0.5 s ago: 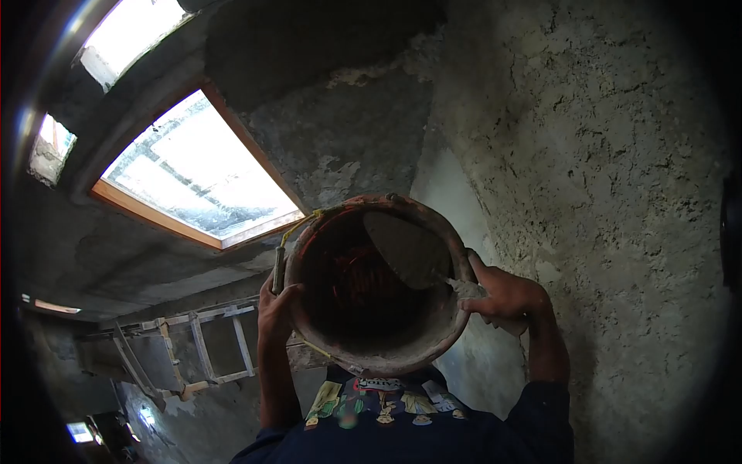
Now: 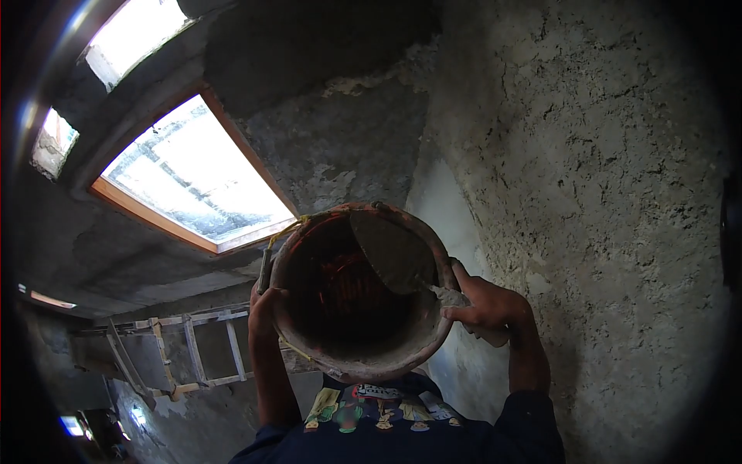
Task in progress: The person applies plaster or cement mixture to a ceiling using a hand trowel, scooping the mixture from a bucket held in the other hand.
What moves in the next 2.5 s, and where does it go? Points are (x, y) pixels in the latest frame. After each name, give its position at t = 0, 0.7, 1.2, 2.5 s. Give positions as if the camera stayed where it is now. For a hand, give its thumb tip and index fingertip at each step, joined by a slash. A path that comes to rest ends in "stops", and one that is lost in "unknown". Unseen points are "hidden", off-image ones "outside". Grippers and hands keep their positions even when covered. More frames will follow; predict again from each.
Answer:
cement-stained bucket with yellow handle: (361, 292) (361, 284) (360, 279) (374, 351)
pointed hand trowel: (414, 267) (408, 251) (406, 229) (473, 340)
left hand: (274, 290)/(276, 274) (275, 288)/(273, 256) (273, 268)/(274, 252) (292, 306)/(298, 290)
right hand: (444, 314)/(450, 266) (442, 299)/(439, 251) (430, 268)/(426, 230) (470, 391)/(496, 353)

